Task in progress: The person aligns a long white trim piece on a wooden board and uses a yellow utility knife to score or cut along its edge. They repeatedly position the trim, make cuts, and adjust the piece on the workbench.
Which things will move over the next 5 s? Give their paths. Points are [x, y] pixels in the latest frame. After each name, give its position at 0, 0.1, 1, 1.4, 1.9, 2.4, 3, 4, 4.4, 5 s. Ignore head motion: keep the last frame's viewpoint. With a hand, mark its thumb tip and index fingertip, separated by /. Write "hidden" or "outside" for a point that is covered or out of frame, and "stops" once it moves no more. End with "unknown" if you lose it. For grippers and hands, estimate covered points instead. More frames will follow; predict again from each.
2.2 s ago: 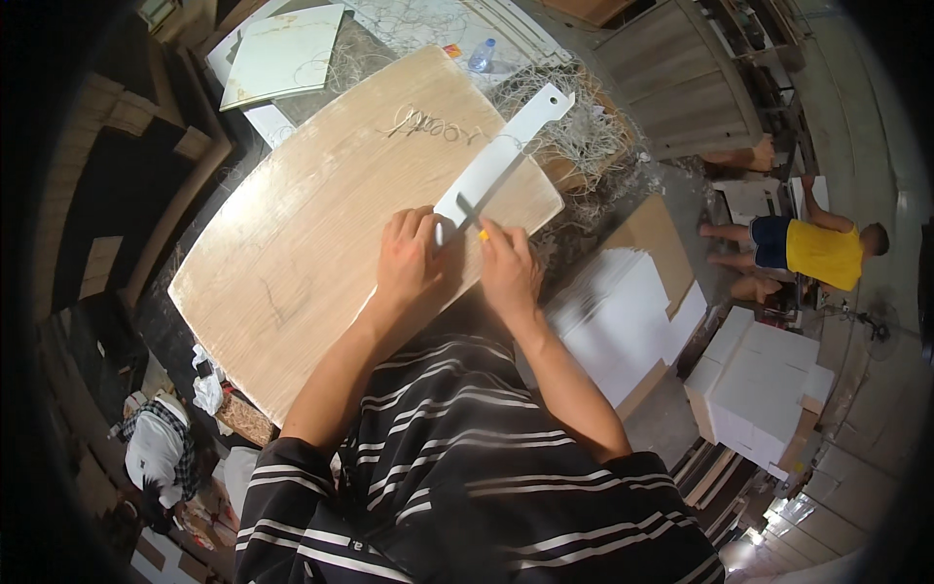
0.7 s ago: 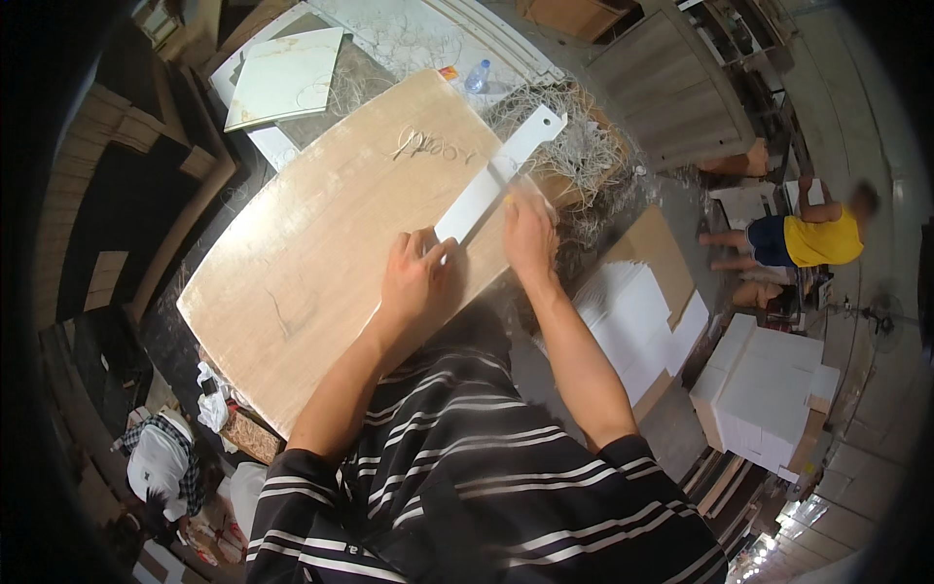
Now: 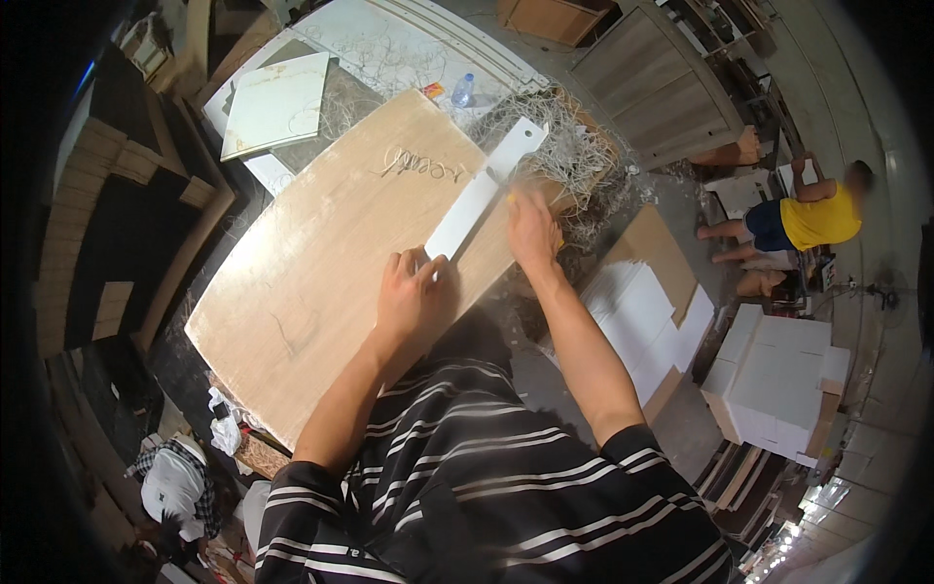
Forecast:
long white trim piece: [447, 241] [444, 247] [424, 287] [446, 261] [405, 296] [404, 298] [402, 301] [411, 301] [407, 327] [415, 330]
yellow utility knife: [511, 197] [509, 209] [521, 210] [486, 257] [495, 247] [499, 243] [511, 245] [549, 231] [590, 249] [593, 230]
left hand: [435, 284]/[443, 260] [431, 287]/[441, 263] [409, 335]/[417, 310] [440, 310]/[436, 276] [483, 257]/[487, 231] [486, 259]/[493, 230] [470, 255]/[482, 230] [478, 263]/[491, 237] [513, 257]/[525, 230] [514, 252]/[523, 224]
right hand: [512, 205]/[515, 187] [507, 216]/[510, 196] [519, 216]/[521, 198] [486, 267]/[490, 245] [492, 258]/[500, 237] [498, 254]/[506, 235] [510, 255]/[515, 234] [543, 232]/[546, 216] [577, 234]/[574, 239] [591, 232]/[595, 240]

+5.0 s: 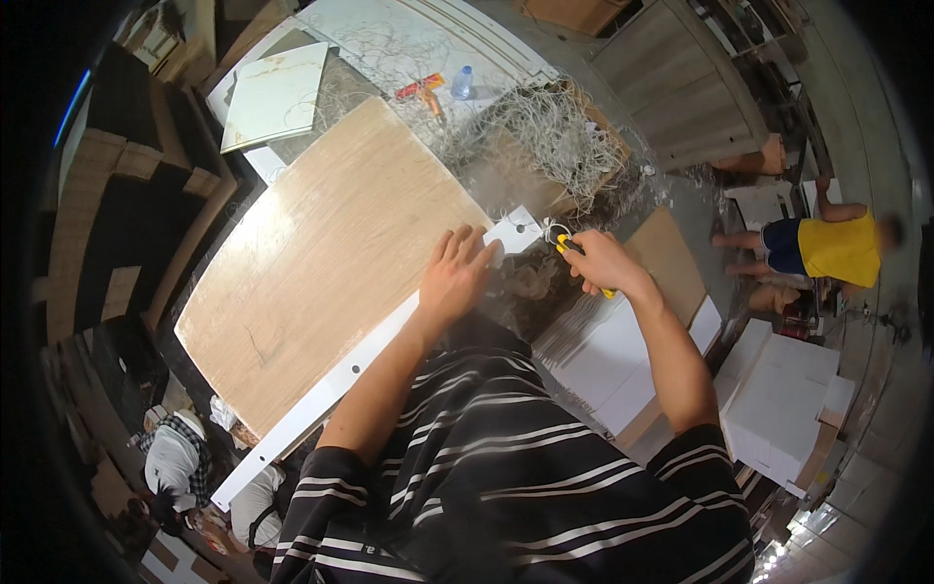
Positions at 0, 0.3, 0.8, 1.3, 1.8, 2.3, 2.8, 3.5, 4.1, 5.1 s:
long white trim piece: [376, 345] [377, 343] [375, 345] [371, 344] [364, 341] [366, 341] [370, 331] [359, 341] [363, 276] hidden
yellow utility knife: [572, 251] [578, 249] [579, 249] [570, 250] [551, 242] [532, 277] [588, 286] [550, 335] [541, 330] [450, 435]
left hand: [484, 269]/[495, 240] [484, 268]/[495, 241] [484, 273]/[496, 245] [477, 269]/[491, 241] [473, 266]/[485, 239] [469, 261]/[482, 236] [473, 265]/[479, 236] [448, 284]/[439, 249] [413, 232]/[419, 208] [490, 321]/[484, 314]
right hand: [568, 254]/[575, 261] [577, 253]/[585, 261] [575, 255]/[580, 260] [567, 257]/[576, 261] [553, 249]/[561, 258] [533, 280]/[535, 281] [592, 263]/[587, 266] [544, 327]/[549, 325] [538, 322]/[537, 333] [449, 436]/[440, 437]

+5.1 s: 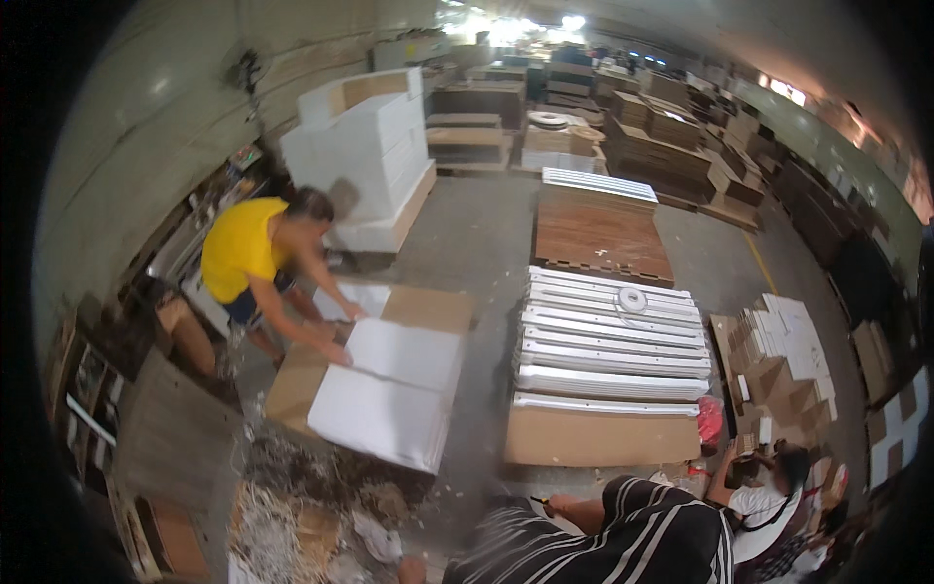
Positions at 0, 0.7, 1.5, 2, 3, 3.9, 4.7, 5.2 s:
yellow utility knife: [546, 505] [562, 441] [575, 381] [529, 317] [459, 222] [349, 223] [259, 195] [254, 209]
left hand: [419, 552]/[419, 557] [430, 466]/[429, 473] [471, 342]/[470, 350] [470, 290]/[464, 296] [412, 279]/[414, 285] [373, 287]/[373, 294] [287, 261]/[288, 263] [254, 229]/[255, 232]
right hand: [546, 508]/[554, 510] [556, 445]/[565, 457] [563, 385]/[574, 393] [543, 285]/[550, 293] [456, 222]/[468, 226] [350, 224]/[353, 224] [256, 197]/[261, 196] [255, 209]/[257, 208]

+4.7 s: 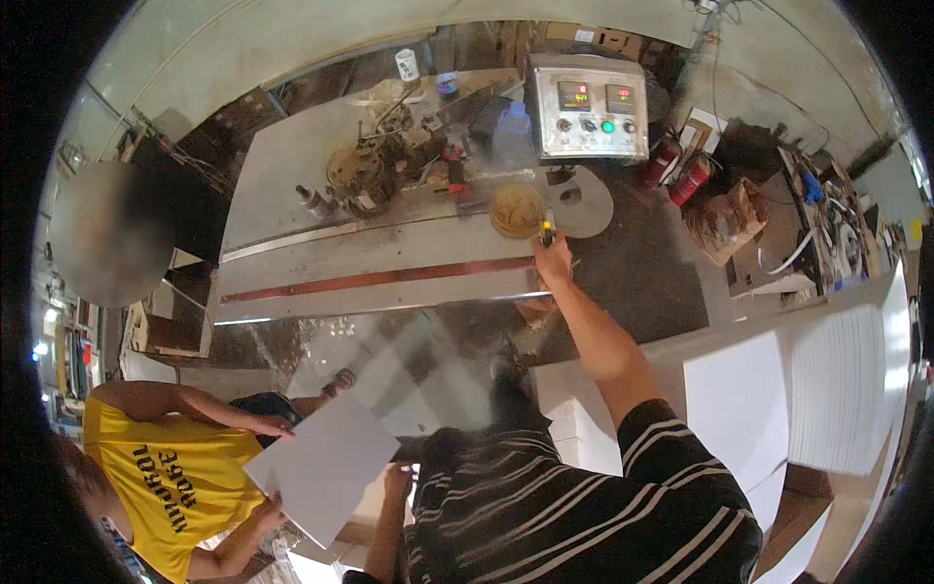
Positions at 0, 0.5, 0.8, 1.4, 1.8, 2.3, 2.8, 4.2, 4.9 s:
yellow utility knife: [546, 232] [499, 260] [563, 228] [575, 248] [585, 253] [524, 253] [555, 248] [386, 449] [415, 580]
thin tape ring: [517, 207] [476, 259] [466, 249] [466, 249] [466, 249] [492, 252] [527, 224] hidden hidden
left hand: [408, 468]/[412, 465] [423, 354]/[424, 351] [429, 295]/[432, 294] [533, 249]/[528, 210] [534, 245]/[528, 216] [468, 259]/[463, 257] [448, 378]/[445, 381] outside unknown
right hand: [531, 239]/[550, 234] [494, 272]/[510, 260] [534, 233]/[560, 231] [555, 253]/[574, 256] [564, 256]/[582, 260] [513, 260]/[524, 248] [534, 251]/[546, 252] [386, 457]/[390, 446] [422, 583]/[419, 576]

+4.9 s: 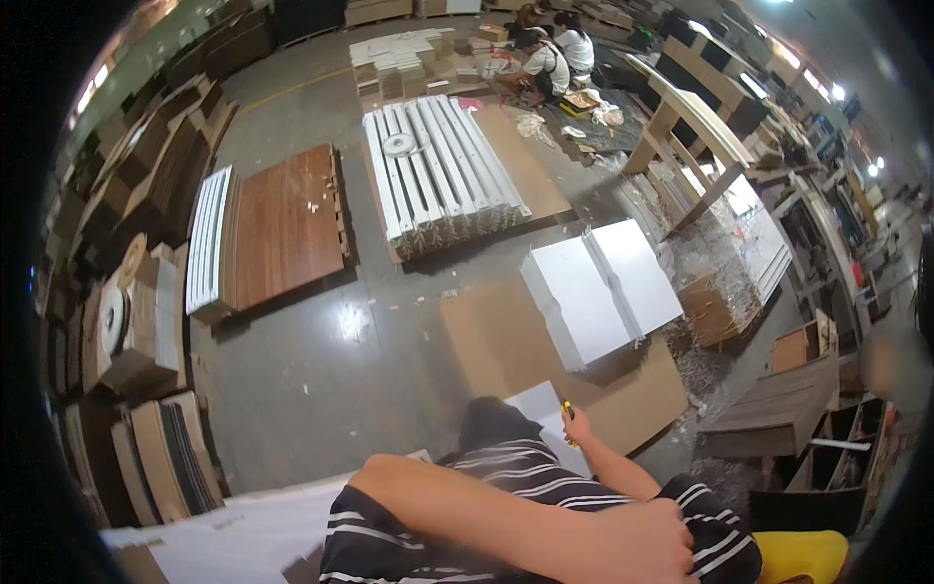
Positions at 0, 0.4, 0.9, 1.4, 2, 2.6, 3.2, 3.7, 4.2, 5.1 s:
long white trim piece: [686, 99] [686, 99] [686, 99] [686, 99] [686, 99] [686, 99] [707, 144] [709, 154] stops
yellow utility knife: [568, 412] [522, 371] [522, 284] [525, 314] [598, 269] [634, 242] [664, 211] [714, 199] hidden hidden
left hand: outside/[653, 577] [518, 353]/[516, 337] [472, 135]/[492, 143] [517, 137]/[525, 148] [605, 127]/[609, 133] [681, 130]/[687, 125] [699, 148]/[707, 145] stops
right hand: [561, 413]/[564, 418] [517, 370]/[522, 380] [516, 281]/[521, 294] [520, 308]/[514, 324] [598, 262]/[592, 275] [623, 229]/[627, 246] [669, 208]/[666, 216] [731, 210]/[734, 222] [739, 207]/[741, 215] [740, 199]/[745, 201]

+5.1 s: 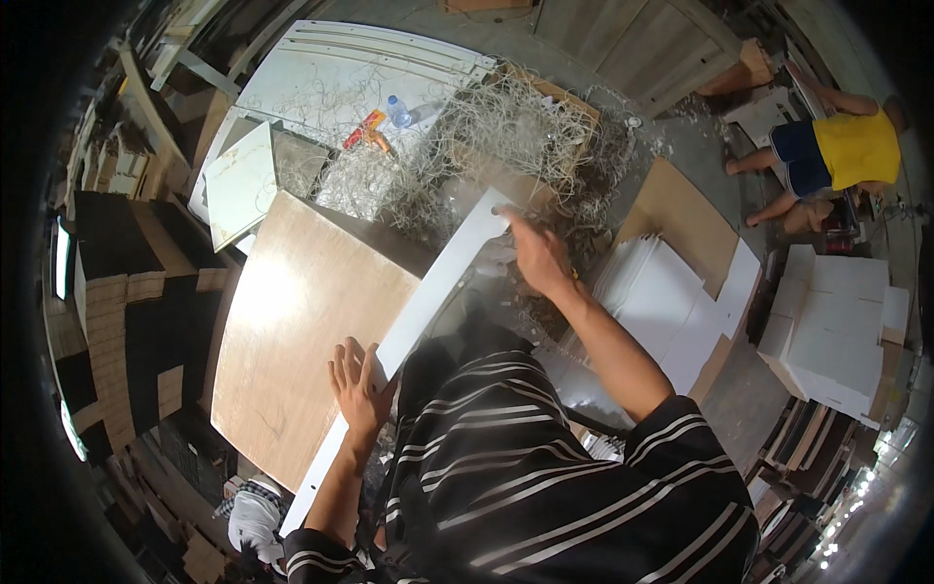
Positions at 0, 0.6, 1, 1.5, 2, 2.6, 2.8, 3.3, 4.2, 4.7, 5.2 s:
long white trim piece: [390, 356] [390, 355] [390, 354] [388, 359] [386, 362] [399, 339] [405, 337] [403, 333] [405, 328] [386, 359] [370, 391]
left hand: [394, 376]/[372, 345] [394, 375]/[371, 346] [394, 376]/[371, 345] [394, 376]/[372, 345] [395, 375]/[374, 344] [407, 354]/[389, 319] [408, 352]/[391, 317] [408, 348]/[390, 314] [424, 332]/[403, 296] [387, 395]/[362, 361] [373, 430]/[342, 402]
right hand: [519, 231]/[504, 209] [504, 245]/[489, 223] [523, 217]/[523, 196] [510, 232]/[506, 206] [514, 230]/[511, 202] [502, 233]/[496, 202] [524, 222]/[521, 192] [521, 216]/[524, 189] [491, 251]/[483, 223] [516, 212]/[508, 185] [467, 289]/[458, 263]

